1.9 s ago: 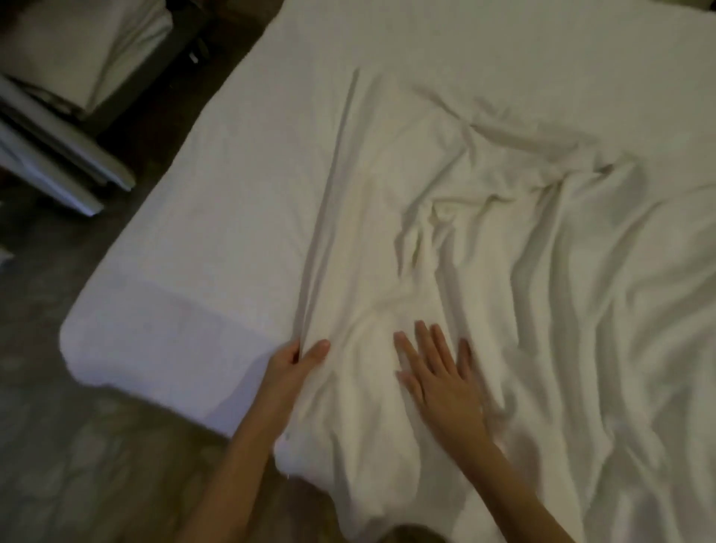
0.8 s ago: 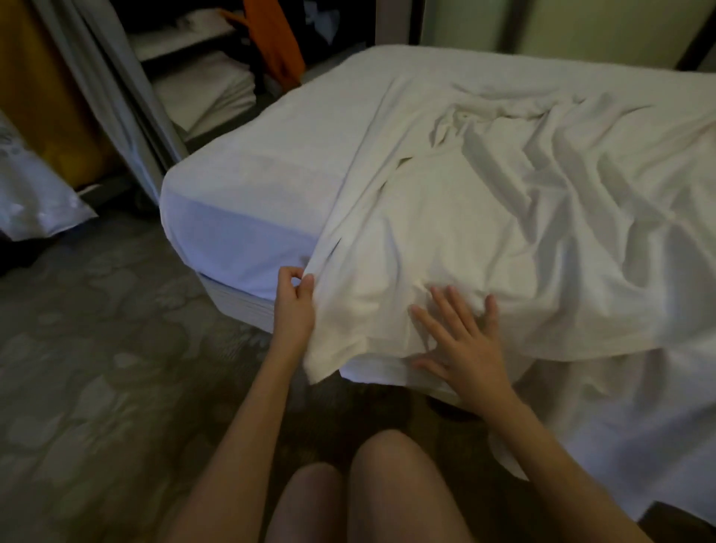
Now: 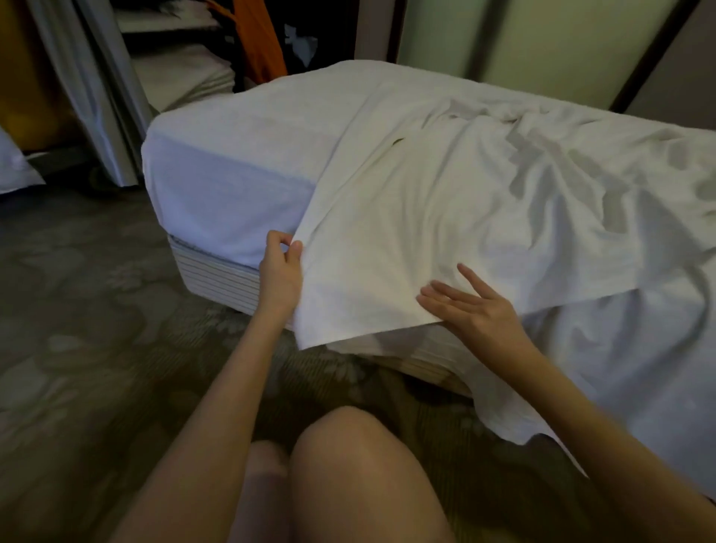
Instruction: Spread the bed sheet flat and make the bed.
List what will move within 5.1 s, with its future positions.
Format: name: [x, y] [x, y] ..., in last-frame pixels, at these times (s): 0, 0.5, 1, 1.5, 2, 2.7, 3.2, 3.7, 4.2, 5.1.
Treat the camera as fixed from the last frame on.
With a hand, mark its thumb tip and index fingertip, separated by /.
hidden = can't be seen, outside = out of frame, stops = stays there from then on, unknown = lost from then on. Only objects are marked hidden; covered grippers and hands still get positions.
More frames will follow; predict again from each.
white bed sheet: [537, 230] [515, 234] [481, 242] [491, 245] [572, 269] [572, 269] [587, 290] [572, 288] [605, 277] [654, 335]
left hand: [296, 238]/[292, 242] [322, 296]/[324, 295] [316, 335]/[327, 339] [337, 330]/[330, 324] [419, 279]/[426, 251] [652, 241]/[662, 231] outside/[669, 241] [674, 204]/[659, 212] outside outside
right hand: [434, 305]/[421, 289] [419, 337]/[415, 328] [407, 363]/[398, 358] [420, 355]/[408, 339] [506, 323]/[497, 296] outside/[694, 256] outside/[697, 227] outside outside outside

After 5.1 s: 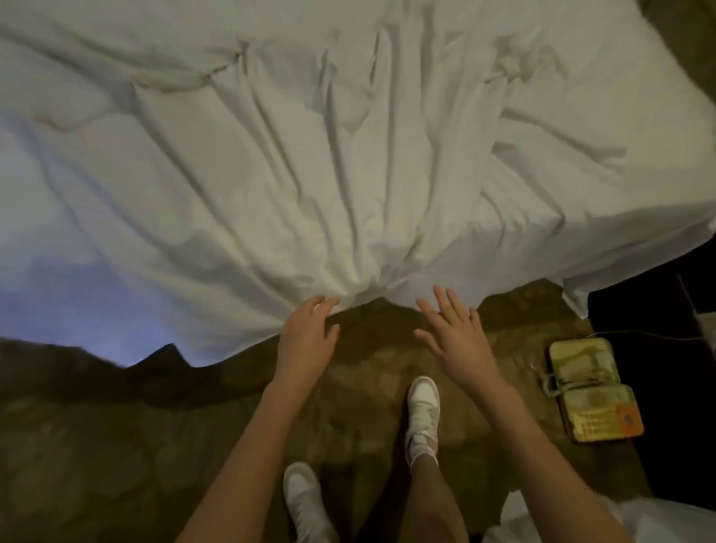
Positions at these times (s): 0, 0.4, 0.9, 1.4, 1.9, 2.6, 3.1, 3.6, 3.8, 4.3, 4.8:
white bed sheet: [336, 190] [336, 190] [357, 210] [340, 200] [369, 176] [409, 178] [376, 192] [369, 186] [367, 184] [374, 168] [395, 135]
left hand: [336, 320]/[336, 293] [456, 177]/[461, 165] [460, 112]/[457, 115] [512, 100]/[515, 101] [552, 114]/[546, 109] [643, 173]/[635, 170] [553, 90]/[533, 98] [489, 50]/[471, 36] [490, 34]/[474, 19] outside outside
right hand: [416, 327]/[419, 292] [497, 177]/[495, 152] [491, 118]/[483, 84] [495, 71]/[491, 61] [629, 123]/[636, 102] [675, 252]/[675, 245] [562, 98]/[564, 102] [566, 82]/[571, 80] [545, 68]/[549, 68] [553, 54]/[571, 49] [577, 37]/[570, 48]

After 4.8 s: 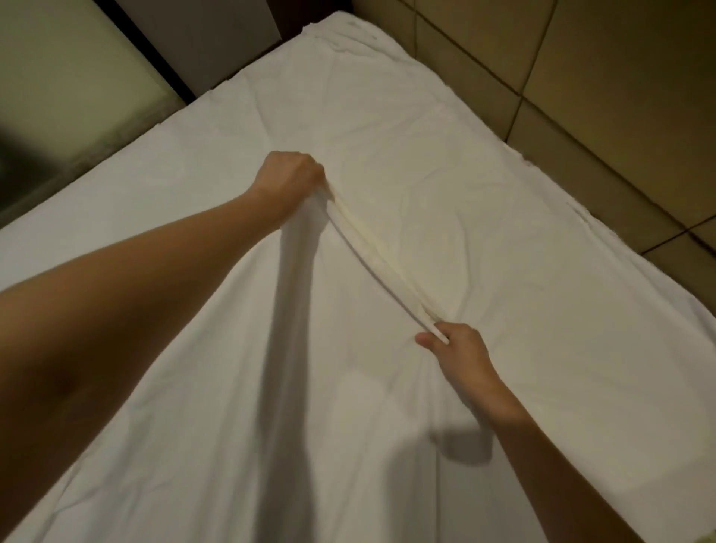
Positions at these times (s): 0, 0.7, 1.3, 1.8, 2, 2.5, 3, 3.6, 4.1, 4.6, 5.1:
white bed sheet: [291, 414] [340, 341] [330, 398] [355, 474] [373, 517] [247, 444] [247, 444] [247, 444] outside outside outside
left hand: [301, 189]/[304, 183] [335, 164]/[344, 163] [473, 362]/[484, 340] [542, 527]/[536, 476] [558, 523]/[547, 473] outside outside outside outside outside outside
right hand: [414, 334]/[417, 332] [428, 303]/[437, 300] [497, 422]/[499, 413] outside/[607, 526] outside outside/[575, 541] outside outside outside outside outside

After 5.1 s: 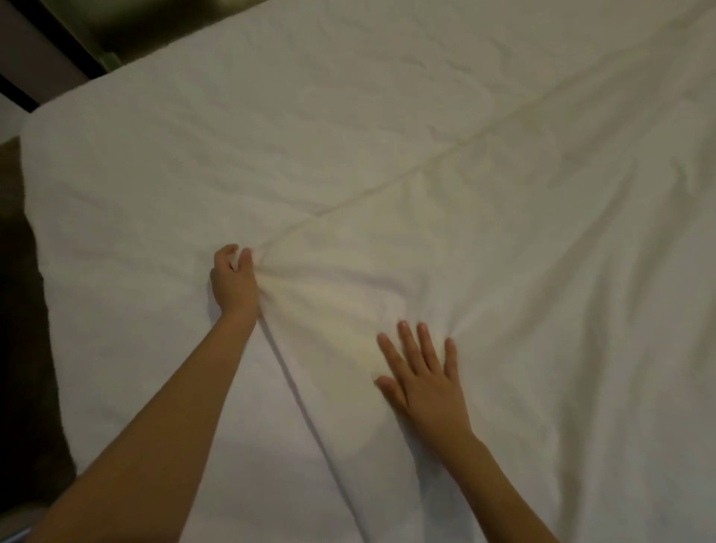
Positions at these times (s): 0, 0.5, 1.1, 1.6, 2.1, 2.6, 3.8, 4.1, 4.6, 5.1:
white bed sheet: [526, 325] [521, 316] [564, 349] [632, 313] [625, 287] [595, 299] outside outside outside outside
left hand: [250, 252]/[242, 250] [369, 472]/[373, 443] outside/[448, 539] [509, 467]/[539, 472] [596, 354]/[599, 336] [542, 484]/[529, 406] outside outside outside outside
right hand: [381, 368]/[384, 338] [395, 498]/[414, 444] outside outside outside/[596, 527] outside outside outside outside outside

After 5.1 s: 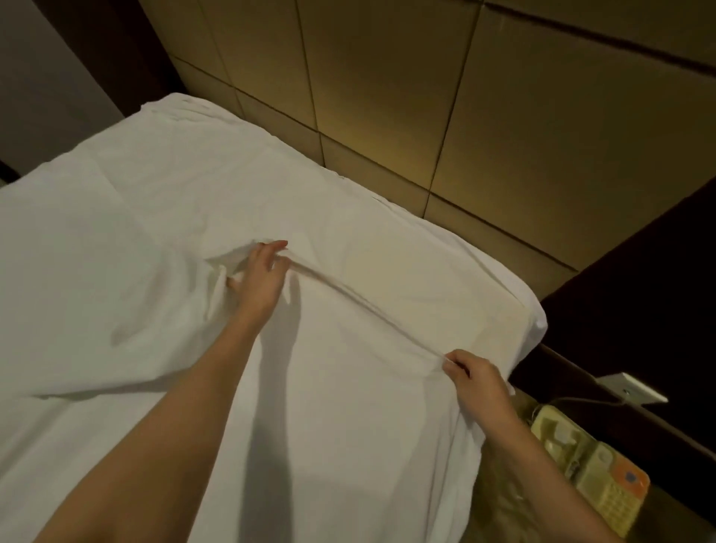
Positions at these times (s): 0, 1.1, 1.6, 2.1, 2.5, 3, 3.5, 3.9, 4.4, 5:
white bed sheet: [302, 403] [255, 394] [228, 391] [228, 391] [210, 424] [166, 392] [238, 381] stops
left hand: [284, 259]/[288, 243] [136, 287]/[138, 273] [155, 284]/[143, 271] [65, 373]/[48, 375] outside outside outside [32, 373]/[9, 366] [199, 469]/[193, 449] outside/[319, 541]
right hand: [446, 362]/[440, 374] [236, 236]/[230, 230] [200, 252]/[186, 231] [158, 281]/[156, 261] [168, 278]/[180, 269] [117, 223]/[125, 220] [46, 187]/[38, 152] [157, 268]/[155, 249] [280, 377]/[274, 349] [379, 517]/[367, 486]

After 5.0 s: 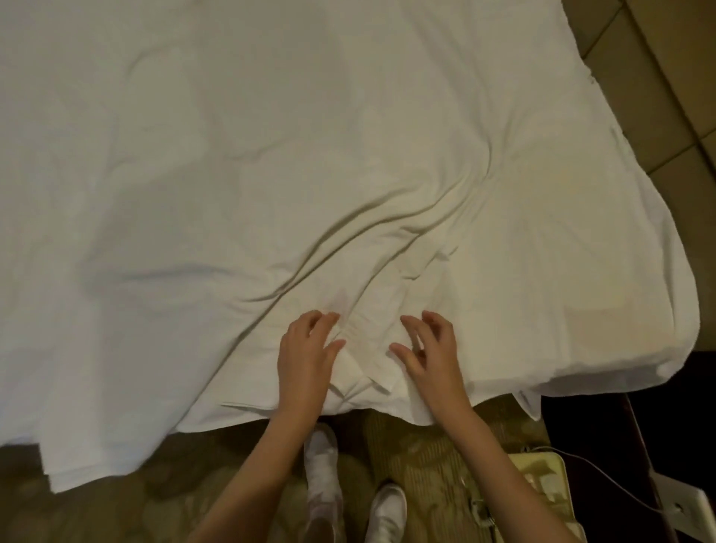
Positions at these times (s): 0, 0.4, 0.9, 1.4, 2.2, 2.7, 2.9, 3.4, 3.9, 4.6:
white bed sheet: [268, 213] [289, 213] [345, 242] [396, 254] [328, 270] [314, 285] [311, 279] [305, 257] [301, 160] [284, 60]
left hand: [341, 338]/[335, 318] [374, 370]/[363, 341] [522, 418]/[519, 423] [579, 446]/[585, 445] [364, 404]/[293, 394] [355, 394]/[287, 400] [323, 401]/[260, 409] [221, 401]/[157, 390] [117, 297]/[73, 278] [100, 28]/[65, 30]
right hand: [393, 342]/[399, 319] [415, 346]/[410, 339] [565, 390]/[556, 384] [583, 413]/[587, 441] [389, 414]/[433, 377] [408, 401]/[423, 390] [421, 418]/[425, 406] [461, 386]/[492, 360] [455, 274]/[485, 244] [416, 38]/[455, 34]

